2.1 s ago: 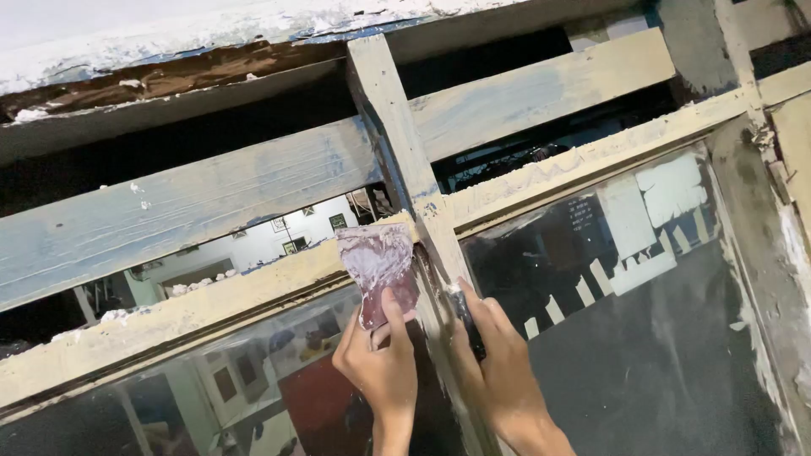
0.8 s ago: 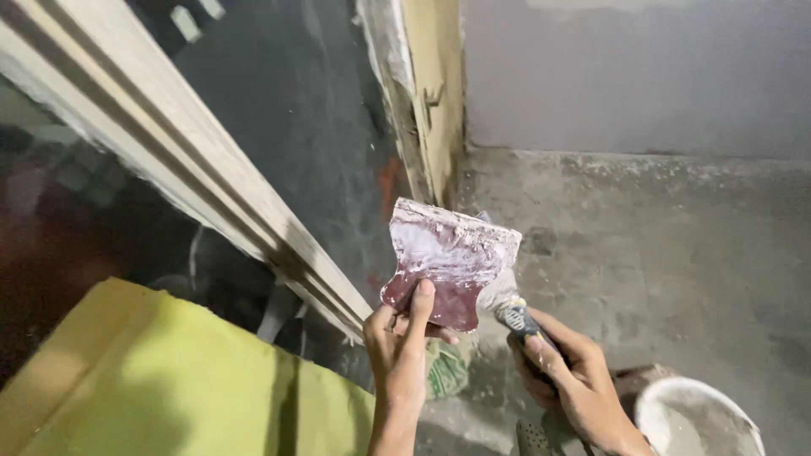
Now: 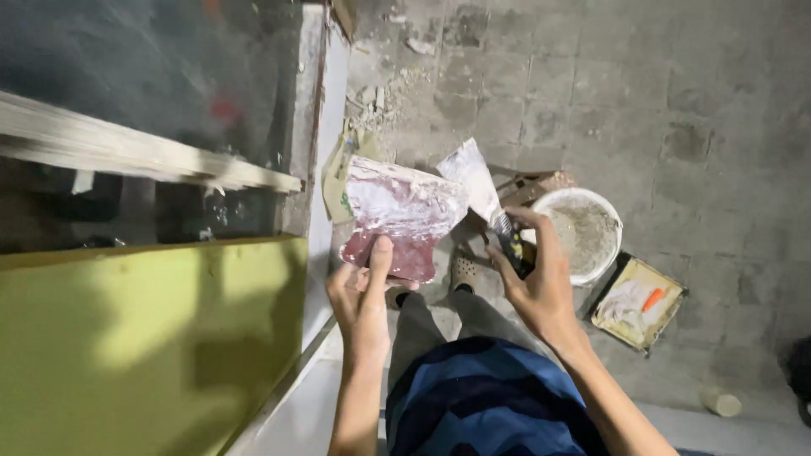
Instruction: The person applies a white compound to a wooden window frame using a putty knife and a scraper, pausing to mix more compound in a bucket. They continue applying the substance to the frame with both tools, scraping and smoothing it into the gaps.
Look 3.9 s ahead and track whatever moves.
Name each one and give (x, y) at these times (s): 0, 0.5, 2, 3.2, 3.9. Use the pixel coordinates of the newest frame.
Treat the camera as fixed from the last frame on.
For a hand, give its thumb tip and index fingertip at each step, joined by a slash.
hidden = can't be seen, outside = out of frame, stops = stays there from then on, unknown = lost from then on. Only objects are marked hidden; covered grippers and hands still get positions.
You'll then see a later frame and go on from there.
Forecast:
maroon plastic scraper: (399, 218) (421, 227) (80, 165) hidden hidden
metal putty knife with black and yellow handle: (492, 215) (475, 250) (246, 83) hidden hidden
left hand: (384, 243)/(392, 239) (407, 245)/(415, 258) (145, 220)/(150, 210) unknown
right hand: (491, 248)/(511, 211) (481, 275)/(491, 246) (305, 111)/(256, 141) unknown

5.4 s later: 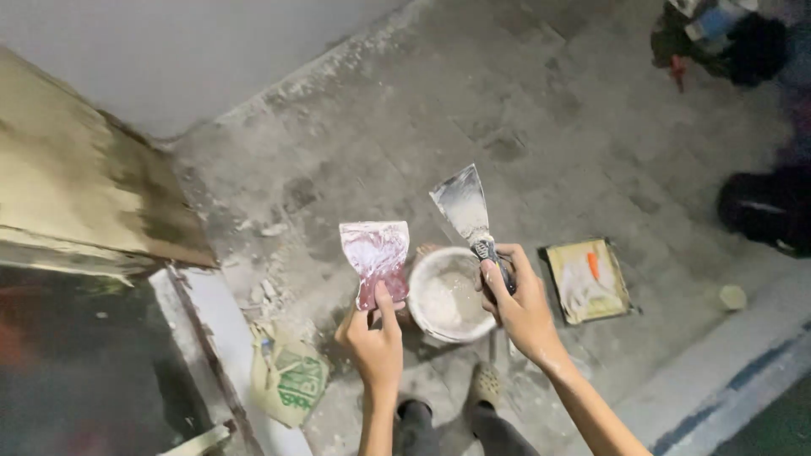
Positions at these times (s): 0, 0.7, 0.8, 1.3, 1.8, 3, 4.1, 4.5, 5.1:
maroon plastic scraper: (376, 261) (435, 288) (435, 285) (435, 285) (430, 280) (336, 335) hidden hidden hidden
metal putty knife with black and yellow handle: (478, 236) (474, 309) (476, 310) (473, 310) (474, 306) (394, 305) outside hidden hidden
left hand: (381, 287)/(381, 279) (432, 296)/(429, 301) (432, 293)/(429, 296) (433, 293)/(427, 295) (428, 294)/(431, 298) (347, 350)/(356, 342) unknown
right hand: (486, 266)/(484, 260) (480, 316)/(483, 309) (484, 320)/(486, 309) (480, 318)/(478, 305) (485, 309)/(487, 305) (410, 311)/(404, 311) outside unknown

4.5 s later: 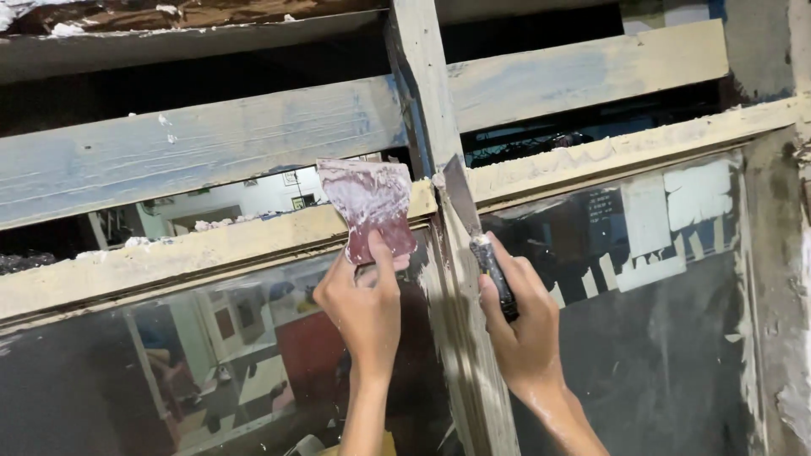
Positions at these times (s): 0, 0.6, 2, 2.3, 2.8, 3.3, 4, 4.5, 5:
maroon plastic scraper: (370, 208) (375, 220) (380, 221) (372, 221) (372, 226) (367, 234) (371, 243) (374, 243) (376, 250)
metal putty knife with black and yellow handle: (476, 237) (465, 242) (449, 248) (445, 252) (434, 252) (439, 245) (445, 260) (457, 264) (459, 258)
left hand: (378, 235)/(383, 225) (387, 248)/(389, 236) (388, 252)/(389, 254) (382, 252)/(385, 247) (385, 256)/(387, 253) (380, 264)/(378, 256) (379, 268)/(382, 257) (379, 268)/(385, 265) (382, 275)/(388, 268)
right hand: (486, 274)/(494, 234) (475, 283)/(482, 235) (457, 292)/(462, 244) (449, 294)/(461, 241) (438, 300)/(449, 247) (449, 295)/(456, 240) (455, 308)/(459, 257) (466, 325)/(472, 266) (464, 309)/(474, 259)

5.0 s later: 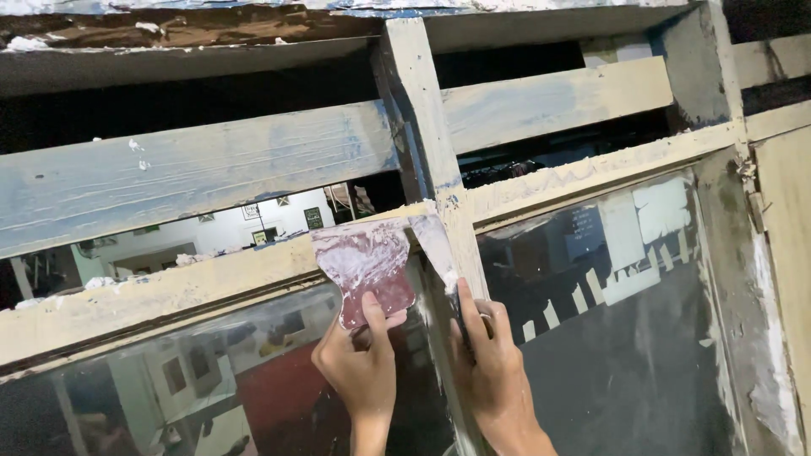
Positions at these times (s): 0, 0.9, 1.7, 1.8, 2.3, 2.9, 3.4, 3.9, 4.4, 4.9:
maroon plastic scraper: (366, 270) (366, 273) (370, 308) (375, 328) outside outside outside outside outside (357, 298)
metal putty knife with black and yellow handle: (449, 279) (440, 272) (463, 309) (484, 327) outside outside outside outside outside (487, 312)
left hand: (372, 296)/(377, 288) (375, 296)/(381, 296) (372, 336)/(381, 327) (381, 360)/(392, 346) outside outside outside outside outside (361, 332)/(359, 325)
right hand: (452, 330)/(463, 281) (441, 319)/(450, 273) (468, 352)/(476, 308) (491, 368)/(501, 324) outside outside outside outside outside (492, 366)/(499, 322)

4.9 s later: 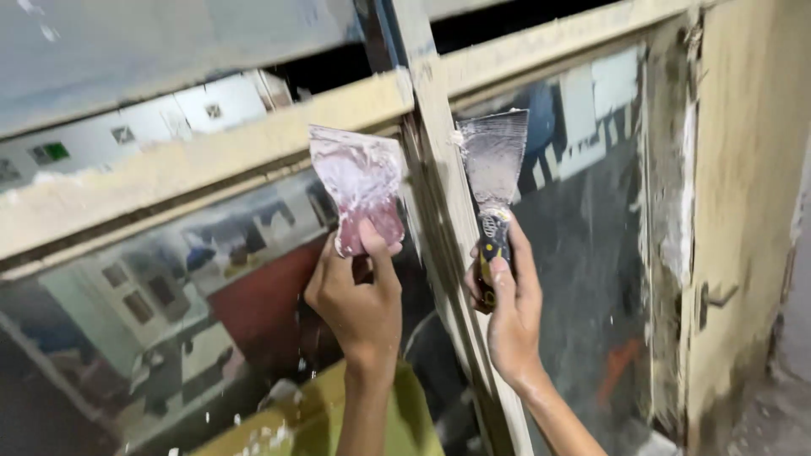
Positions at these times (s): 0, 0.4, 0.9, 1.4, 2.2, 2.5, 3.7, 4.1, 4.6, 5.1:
maroon plastic scraper: (360, 187) (354, 131) (369, 134) (372, 140) (376, 148) (381, 150) (377, 161) (372, 159) (366, 180) (443, 345)
metal putty knife with black and yellow handle: (493, 206) (469, 152) (463, 156) (444, 170) (460, 182) (459, 170) (459, 184) (448, 185) (451, 188) (523, 327)
left hand: (367, 224)/(362, 217) (365, 168)/(366, 157) (380, 168)/(376, 153) (383, 174)/(381, 161) (386, 181)/(385, 172) (388, 182)/(389, 180) (385, 192)/(384, 182) (381, 191)/(379, 184) (367, 212)/(369, 199) (421, 370)/(431, 352)
right hand: (497, 260)/(503, 217) (471, 200)/(487, 147) (464, 200)/(482, 146) (440, 218)/(462, 165) (458, 229)/(478, 178) (456, 213)/(478, 162) (455, 233)/(478, 183) (444, 237)/(466, 183) (455, 241)/(471, 192) (559, 362)/(536, 330)

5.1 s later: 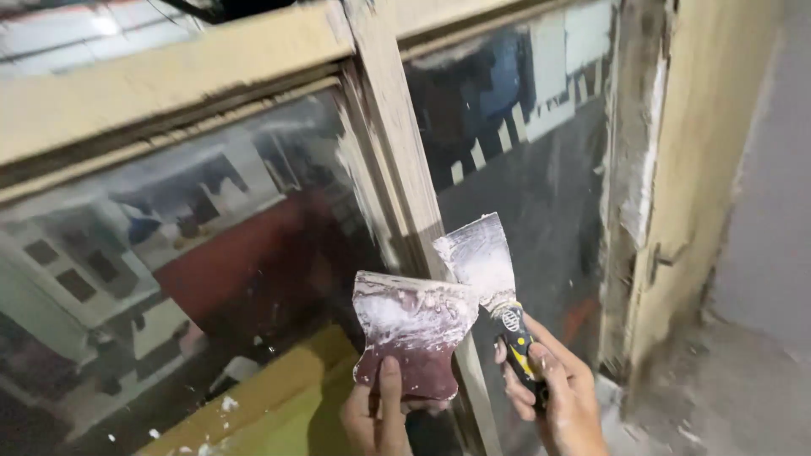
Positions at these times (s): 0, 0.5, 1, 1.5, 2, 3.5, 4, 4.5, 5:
maroon plastic scraper: (412, 333) (504, 451) outside (534, 437) outside outside outside outside outside
metal putty knife with black and yellow handle: (501, 307) outside outside outside outside outside outside outside outside
left hand: (387, 365)/(399, 342) outside outside (517, 452)/outside outside outside outside outside outside
right hand: (540, 344)/(514, 309) outside outside outside outside outside outside outside outside

